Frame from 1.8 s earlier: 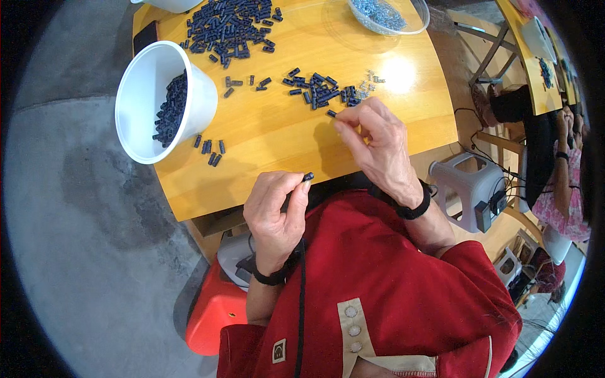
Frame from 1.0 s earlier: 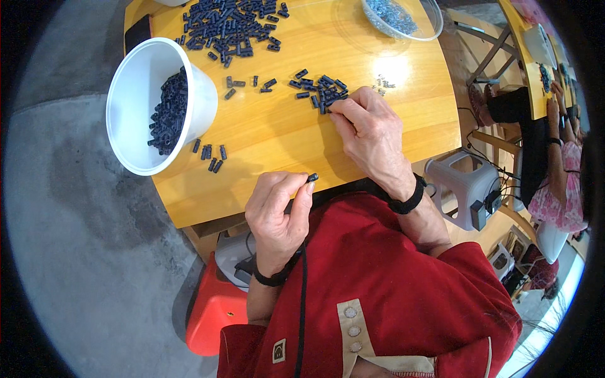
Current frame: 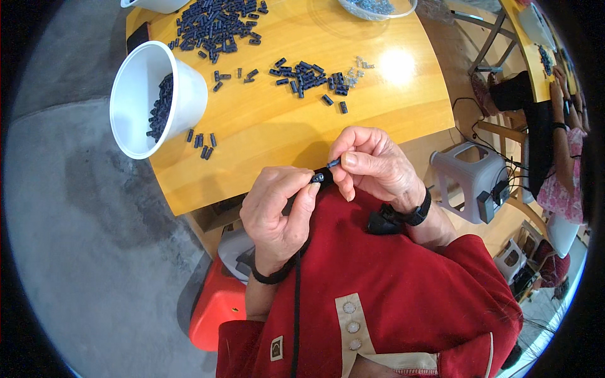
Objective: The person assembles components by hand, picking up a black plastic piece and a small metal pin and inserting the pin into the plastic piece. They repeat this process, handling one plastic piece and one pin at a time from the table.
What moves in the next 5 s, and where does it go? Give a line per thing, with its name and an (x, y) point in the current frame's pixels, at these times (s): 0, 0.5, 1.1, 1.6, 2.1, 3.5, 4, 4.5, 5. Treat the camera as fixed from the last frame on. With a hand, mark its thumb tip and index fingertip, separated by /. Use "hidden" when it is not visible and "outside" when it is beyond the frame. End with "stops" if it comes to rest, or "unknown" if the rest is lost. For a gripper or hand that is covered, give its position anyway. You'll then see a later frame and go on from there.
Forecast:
black plastic socket piece: (317, 178) (321, 176) (320, 174) (324, 173) (328, 178) (250, 158) (227, 155) (209, 154) (209, 154)
black plastic socket piece: (343, 107) (343, 107) (343, 107) (343, 107) (343, 107) (343, 107) (343, 107) (343, 107) (339, 130)
left hand: (311, 182)/(308, 174) (312, 181)/(312, 172) (312, 180)/(313, 169) (313, 180)/(317, 173) (322, 187)/(321, 177) (246, 165)/(239, 161) (212, 147)/(207, 145) (219, 156)/(213, 151) (294, 170)/(291, 160)
right hand: (350, 153)/(336, 154) (349, 155)/(343, 166) (343, 158)/(340, 168) (342, 149)/(334, 165) (341, 169)/(318, 177) (322, 157)/(315, 152) (325, 139)/(331, 139) (346, 121)/(354, 116) (346, 134)/(343, 130)

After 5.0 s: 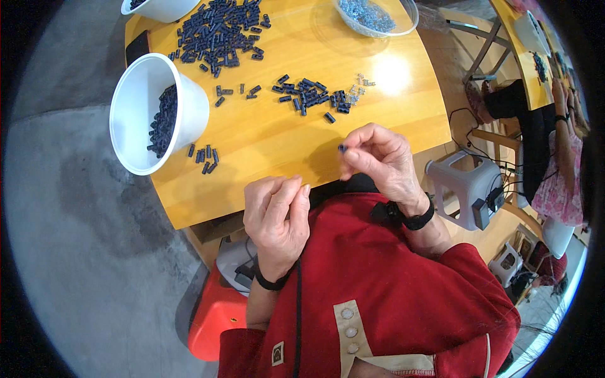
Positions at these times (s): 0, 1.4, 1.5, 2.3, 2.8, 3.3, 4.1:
black plastic socket piece: (342, 148) (324, 196) (324, 196) (318, 178) stops
left hand: (298, 187)/(295, 178) (319, 197)/(317, 182) (321, 196)/(318, 181) (312, 185)/(311, 174) stops
right hand: (348, 152)/(345, 148) (334, 186)/(328, 191) (335, 185)/(327, 192) (326, 184)/(323, 176) (371, 124)/(358, 97) (379, 126)/(381, 114) (370, 135)/(372, 128)

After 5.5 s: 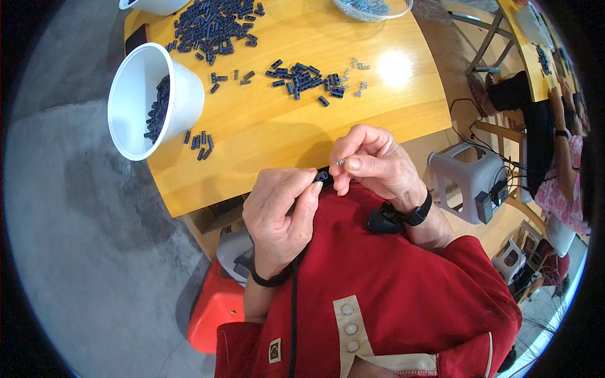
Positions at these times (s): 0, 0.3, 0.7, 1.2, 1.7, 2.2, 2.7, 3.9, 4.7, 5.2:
black plastic socket piece: (321, 176) (322, 177) (323, 175) (328, 183) (302, 165) (302, 162) (294, 161) hidden (319, 172) (336, 132)
small metal pin: (340, 163) (331, 171) hidden hidden hidden hidden hidden hidden hidden hidden
left hand: (313, 184)/(311, 174) (313, 182)/(313, 173) (312, 180)/(315, 173) (320, 185)/(323, 177) (295, 170)/(293, 165) (296, 168)/(293, 162) (288, 168)/(284, 161) unknown
right hand: (351, 161)/(344, 156) (342, 173)/(340, 167) (335, 176)/(335, 172) (338, 175)/(333, 172) (334, 117)/(337, 112) (327, 107)/(331, 96) (318, 116)/(303, 91) (322, 88)/(320, 79) (386, 134)/(381, 126) (350, 106)/(343, 100)

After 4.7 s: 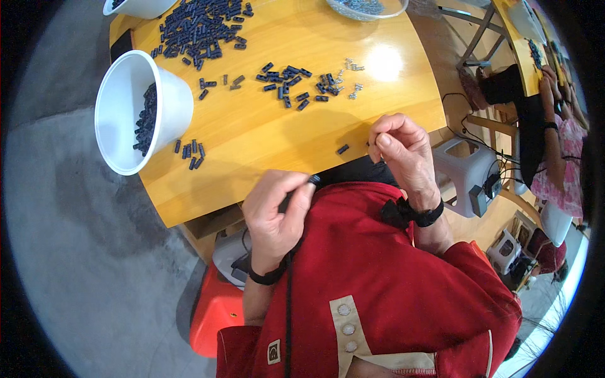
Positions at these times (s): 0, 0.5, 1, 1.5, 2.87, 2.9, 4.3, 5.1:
black plastic socket piece: (314, 180) (329, 136) (308, 167) (315, 183) (318, 186) (318, 185) hidden (189, 158)
small black plastic insert: hidden (336, 111) (344, 150) (333, 174) (328, 183) (328, 182) hidden hidden
left hand: (309, 184)/(307, 175) (328, 146)/(329, 138) (303, 174)/(302, 166) (307, 188)/(304, 180) (308, 191)/(309, 182) (307, 189)/(308, 181) (308, 201)/(313, 184) (197, 163)/(190, 161)
right hand: (381, 138)/(376, 130) (343, 110)/(336, 104) (359, 148)/(348, 139) (348, 169)/(340, 167) (345, 157)/(320, 175) (344, 156)/(318, 175) (320, 198)/(305, 198) (327, 148)/(330, 153)

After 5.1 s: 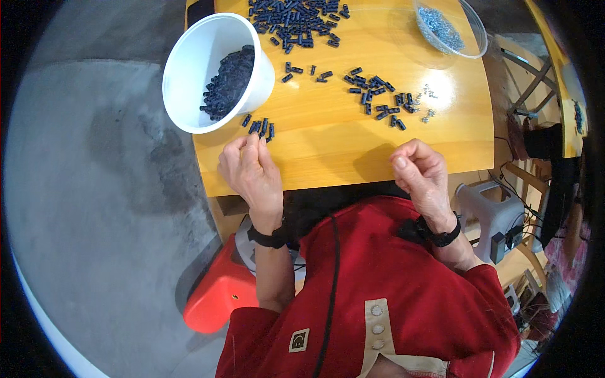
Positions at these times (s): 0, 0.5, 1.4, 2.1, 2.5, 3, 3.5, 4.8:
black plastic socket piece: (400, 124) (400, 124) (391, 183) (381, 179) (376, 175) (372, 171) (375, 169) (378, 178)
small metal pin: hidden hidden hidden hidden hidden hidden (425, 124) (430, 153)
left hand: (262, 140)/(255, 136) (259, 135)/(252, 130) (374, 186)/(382, 171) (371, 185)/(378, 174) (365, 179)/(369, 173) (363, 175)/(364, 170) (363, 175)/(367, 166) (367, 182)/(370, 175)
right hand: (396, 160)/(396, 165) (406, 137)/(411, 135) (400, 181)/(389, 177) (383, 177)/(382, 182) (394, 166)/(394, 167) (424, 124)/(428, 122) (425, 133)/(432, 130) (436, 152)/(432, 146)

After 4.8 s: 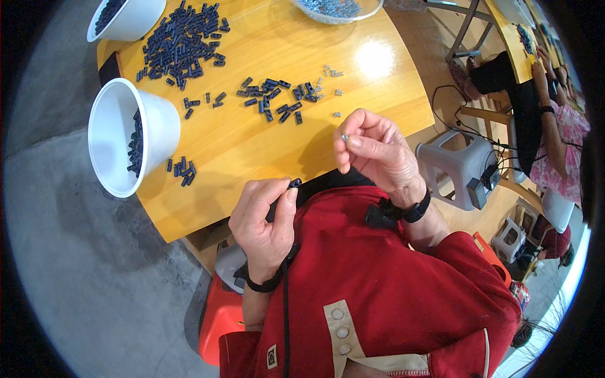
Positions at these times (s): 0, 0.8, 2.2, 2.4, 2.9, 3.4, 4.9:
black plastic socket piece: (295, 183) (305, 205) (293, 198) (281, 191) (267, 184) (261, 180) (270, 190)
small metal pin: (345, 138) (320, 196) hidden hidden hidden hidden hidden
small black plastic insert: (217, 104) (217, 104) (217, 104) (217, 104) (217, 104) (217, 104) (291, 164)
left hand: (289, 189)/(286, 183) (295, 212)/(293, 205) (287, 204)/(286, 199) (275, 196)/(271, 191) (264, 190)/(259, 186) (258, 186)/(251, 180) (266, 196)/(260, 190)
right hand: (352, 134)/(346, 129) (327, 194)/(332, 178) (305, 195)/(307, 189) (308, 152)/(311, 149) (292, 103)/(288, 96) (275, 92)/(270, 83) (294, 160)/(283, 153)

